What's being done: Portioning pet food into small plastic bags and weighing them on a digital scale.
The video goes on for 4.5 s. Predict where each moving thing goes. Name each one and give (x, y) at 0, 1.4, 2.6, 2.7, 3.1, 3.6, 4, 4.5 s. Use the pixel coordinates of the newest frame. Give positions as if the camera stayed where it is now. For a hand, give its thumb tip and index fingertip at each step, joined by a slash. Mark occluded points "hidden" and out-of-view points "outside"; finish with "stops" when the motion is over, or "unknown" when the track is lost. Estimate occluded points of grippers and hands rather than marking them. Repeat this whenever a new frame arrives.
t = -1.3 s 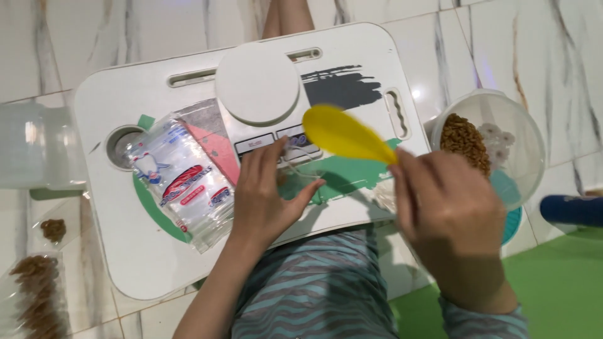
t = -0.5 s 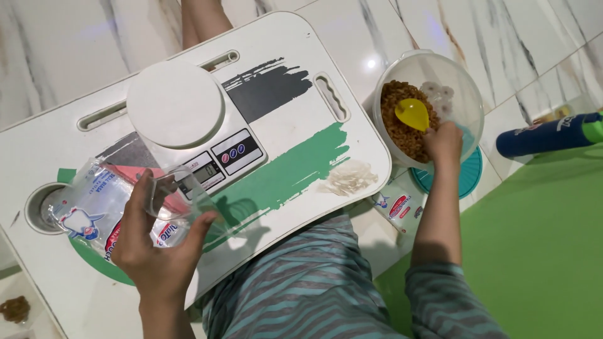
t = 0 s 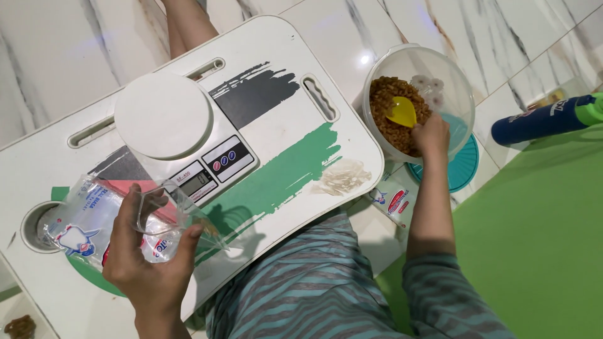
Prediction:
yellow plastic scoop: (402, 112) (232, 168) (395, 115) (395, 115) (394, 114) (399, 101) (313, 126) (217, 176)
small clear zip pouch: (175, 217) (214, 208) (198, 211) (200, 212) (205, 213) (213, 215) (213, 213) (203, 209)
left hand: (199, 217)/(134, 191) (243, 210)/(184, 178) (229, 222)/(171, 192) (228, 224)/(172, 193) (234, 225)/(179, 192) (237, 225)/(188, 193) (244, 220)/(186, 184) (238, 216)/(170, 188)
right hand: (418, 128)/(422, 131) (290, 172)/(289, 161) (416, 132)/(420, 137) (415, 131)/(419, 137) (415, 133)/(420, 138) (425, 120)/(418, 125) (366, 139)/(359, 136) (279, 180)/(272, 169)

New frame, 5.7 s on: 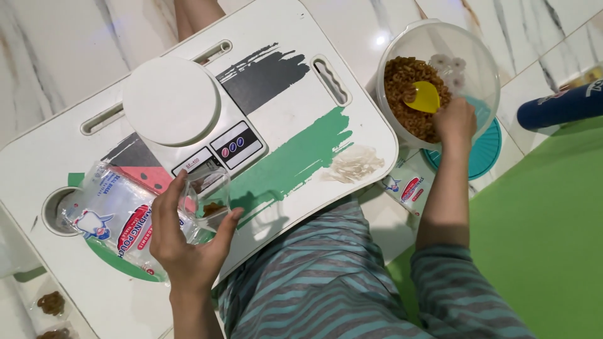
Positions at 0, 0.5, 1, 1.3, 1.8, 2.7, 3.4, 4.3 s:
yellow plastic scoop: (423, 98) (425, 97) (424, 93) (421, 78) (286, 122) (429, 82) (431, 90) (434, 93)
small clear zip pouch: (209, 197) (210, 199) (210, 201) (210, 204) (211, 204) (93, 123) (111, 98) (114, 101)
left hand: (238, 204)/(181, 181) (238, 204)/(183, 181) (237, 206)/(182, 182) (242, 206)/(180, 178) (248, 204)/(182, 173) (147, 133)/(19, 91) (167, 97)/(42, 55) (176, 103)/(31, 63)
right hand: (443, 115)/(445, 121) (448, 113)/(454, 121) (448, 109)/(455, 123) (451, 98)/(447, 106) (346, 136)/(341, 126) (456, 102)/(461, 100) (453, 109)/(461, 109) (458, 111)/(466, 108)

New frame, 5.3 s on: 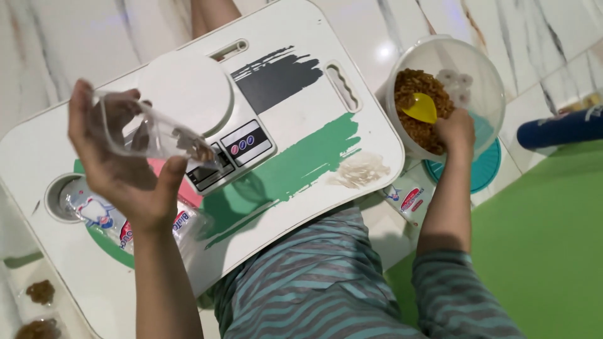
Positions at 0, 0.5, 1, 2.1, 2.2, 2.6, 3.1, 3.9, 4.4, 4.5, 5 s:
yellow plastic scoop: (420, 108) (450, 97) (453, 85) (275, 106) (275, 105) (348, 66) (440, 70) (466, 70) (421, 116) (410, 123) (352, 149)
small clear zip pouch: (158, 134) (163, 156) (186, 154) (244, 154) (242, 154) (188, 143) (131, 89) (124, 104) (116, 102) (119, 104) (209, 179)
left hand: (178, 152)/(83, 88) (162, 182)/(117, 112) (195, 171)/(143, 109) (282, 167)/(213, 124) (282, 167)/(214, 124) (236, 146)/(136, 96) (175, 87)/(72, 61) (194, 107)/(67, 74) (176, 108)/(54, 78) (180, 114)/(58, 79) (258, 194)/(170, 146)
right hand: (444, 126)/(448, 127) (473, 123)/(466, 134) (483, 110)/(471, 125) (350, 121)/(343, 109) (352, 119)/(344, 108) (411, 94)/(403, 96) (480, 101)/(474, 110) (497, 98)/(495, 108) (445, 102)/(447, 97) (430, 101)/(433, 94) (238, 200)/(224, 164)

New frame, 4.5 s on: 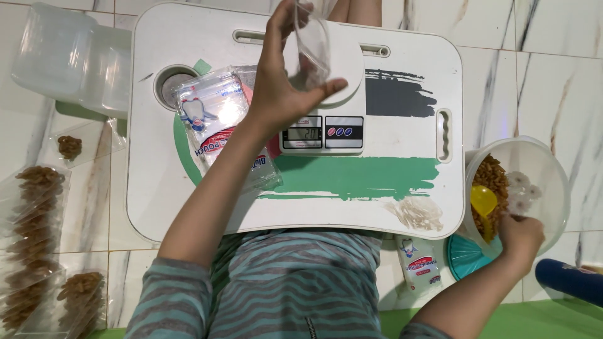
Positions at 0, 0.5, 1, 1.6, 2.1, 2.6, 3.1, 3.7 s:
small clear zip pouch: (312, 49) (352, 153) (345, 190) (347, 195) (349, 203) (348, 202) (348, 194) (310, 178)
left hand: (346, 85)/(290, 2) (376, 190)/(341, 108) (336, 187)/(340, 179) (339, 192)/(345, 191) (343, 199)/(349, 198) (344, 197)/(347, 196) (336, 186)/(338, 176) (331, 198)/(305, 145)
right hand: (517, 196)/(519, 191) (369, 185)/(381, 150) (370, 185)/(356, 172) (361, 192)/(356, 195) (354, 199)/(352, 205) (354, 200)/(351, 203) (369, 190)/(365, 193) (327, 195)/(330, 183)

